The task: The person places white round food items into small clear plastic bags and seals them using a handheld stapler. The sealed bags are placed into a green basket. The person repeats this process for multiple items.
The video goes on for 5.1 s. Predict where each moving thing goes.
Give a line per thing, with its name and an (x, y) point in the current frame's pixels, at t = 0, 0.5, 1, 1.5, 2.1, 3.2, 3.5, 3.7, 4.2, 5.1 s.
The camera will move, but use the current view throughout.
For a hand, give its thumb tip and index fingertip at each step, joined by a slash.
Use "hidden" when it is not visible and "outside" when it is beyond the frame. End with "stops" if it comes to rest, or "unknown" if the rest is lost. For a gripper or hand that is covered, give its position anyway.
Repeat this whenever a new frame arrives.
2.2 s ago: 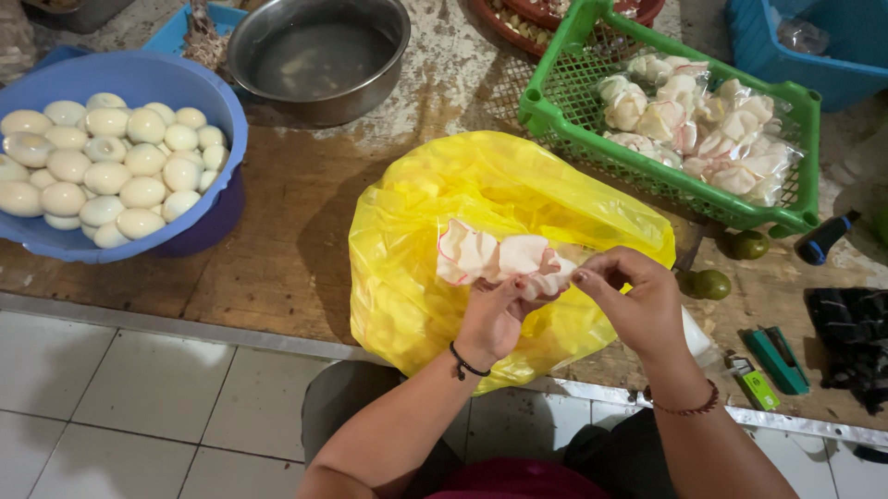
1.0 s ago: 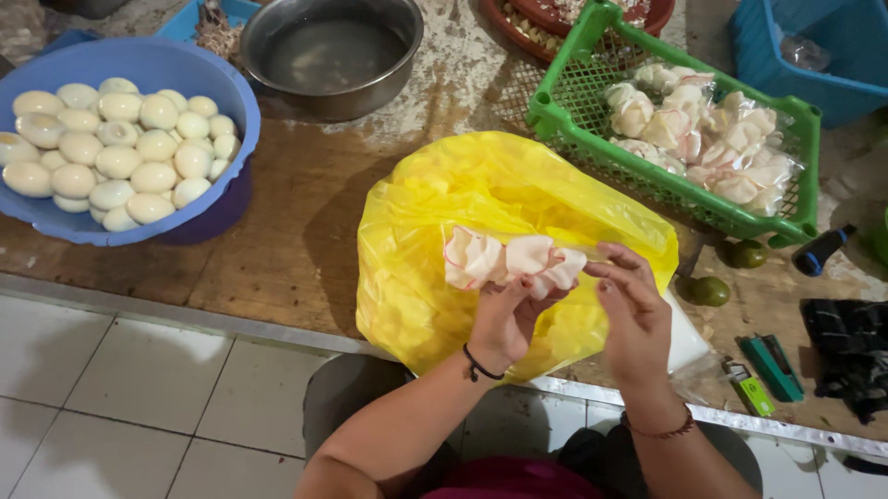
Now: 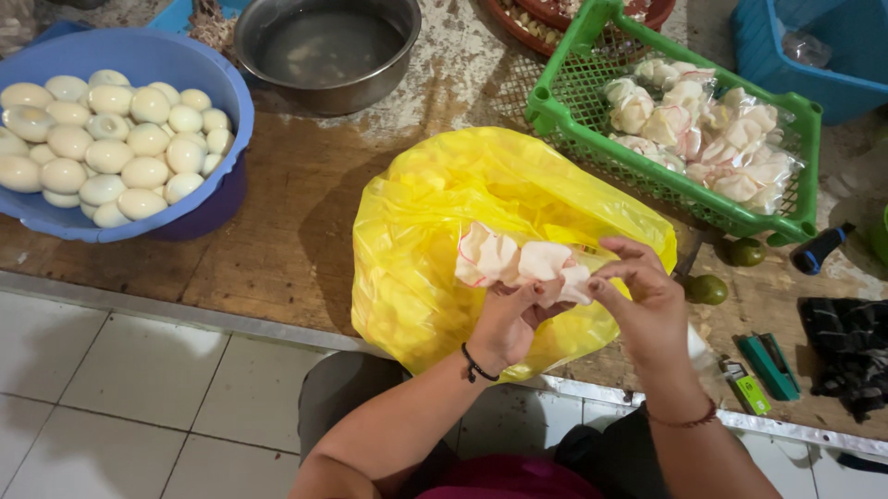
small clear plastic bag of white crackers: (524, 265) (521, 262) (519, 263) (507, 261) (530, 267) (553, 379) (554, 416) (550, 409) (594, 429) (613, 429)
left hand: (535, 284)/(550, 258) (531, 278)/(539, 254) (528, 278)/(539, 252) (512, 273)/(526, 251) (549, 299)/(575, 280) (566, 397)/(569, 367) (567, 382)/(567, 361) (563, 379)/(560, 359) (593, 390)/(596, 376) (587, 396)/(585, 389)
right hand: (590, 288)/(593, 280) (583, 284)/(586, 280) (594, 285)/(591, 274) (585, 312)/(609, 274) (606, 301)/(609, 298) (601, 389)/(607, 384) (616, 379)/(627, 341) (606, 393)/(607, 346) (641, 409)/(637, 391) (677, 417)/(685, 404)

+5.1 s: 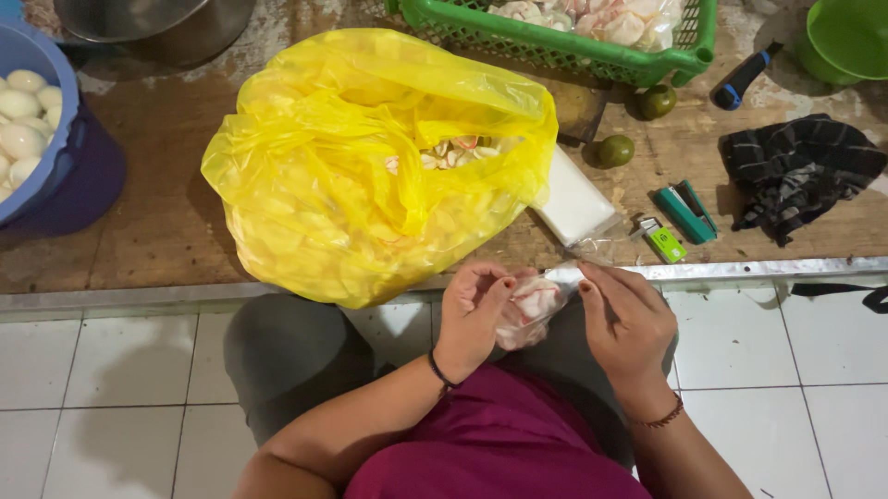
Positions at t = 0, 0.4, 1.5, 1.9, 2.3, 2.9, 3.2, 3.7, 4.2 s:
small clear plastic bag of white crackers: (531, 308) (533, 308) (532, 351) (543, 338) (567, 352) (555, 361) (555, 366) (553, 375) (550, 378)
left hand: (508, 284)/(506, 278) (507, 286)/(507, 278) (533, 307)/(539, 284) (511, 288)/(511, 283) (558, 319)/(559, 305) (538, 306)/(539, 307) (543, 321)/(553, 317) (565, 348)/(553, 333) (561, 346)/(549, 324)
right hand: (586, 281)/(589, 267) (582, 291)/(587, 288) (580, 306)/(589, 311) (602, 307)/(611, 312) (625, 328)/(634, 335) (609, 340)/(622, 342) (608, 349)/(600, 342) (606, 357)/(599, 343) (582, 351)/(575, 330)

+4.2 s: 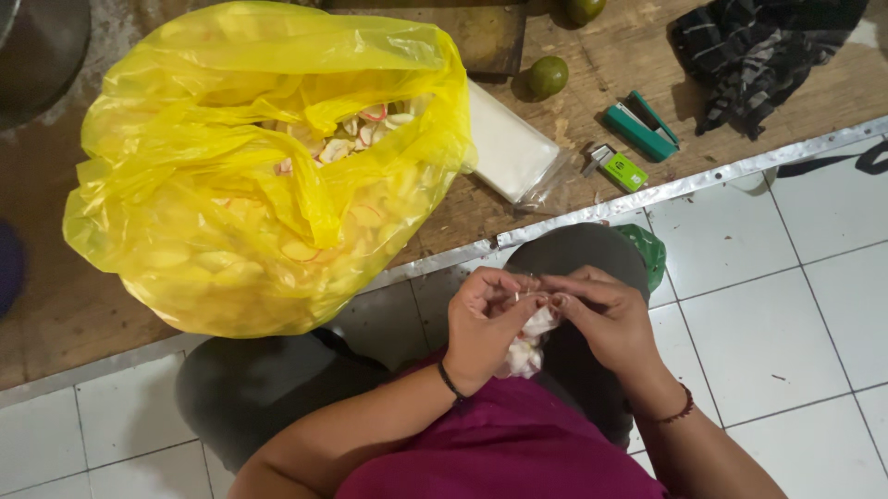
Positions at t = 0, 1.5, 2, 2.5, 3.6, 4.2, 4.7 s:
small clear plastic bag of white crackers: (529, 337) (545, 344) (541, 349) (542, 351) (542, 360) stops
left hand: (532, 302)/(516, 282) (518, 279)/(525, 276) (539, 288)/(548, 278) (536, 289)/(545, 283) (530, 304)/(546, 299) (526, 310)/(532, 317) (541, 315)/(523, 326)
right hand: (556, 301)/(546, 280) (585, 300)/(574, 284) (584, 303)/(573, 287) (583, 308)/(571, 272) (593, 319)/(582, 308) (592, 326)/(586, 323) (583, 330)/(576, 328)

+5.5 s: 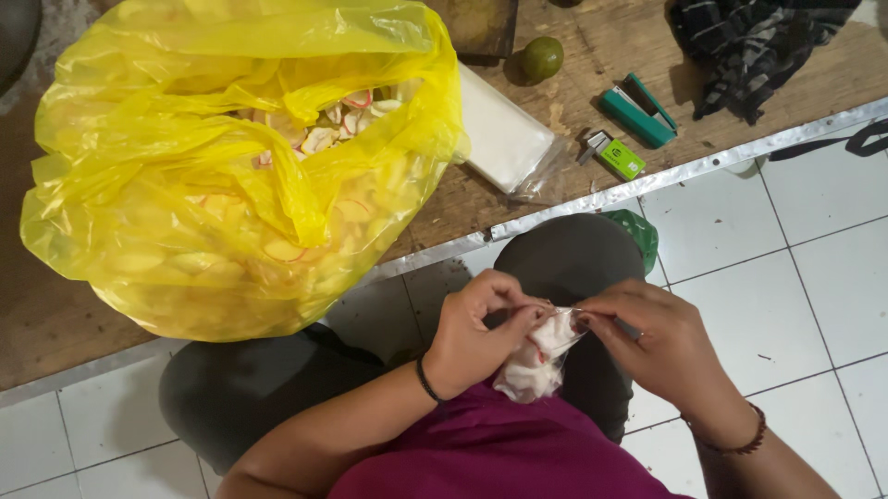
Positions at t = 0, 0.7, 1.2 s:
left hand: (531, 311)/(520, 302) (552, 317)/(556, 308) (548, 315)/(556, 309)
right hand: (587, 318)/(582, 305) (584, 319)/(582, 308) (591, 340)/(589, 295)

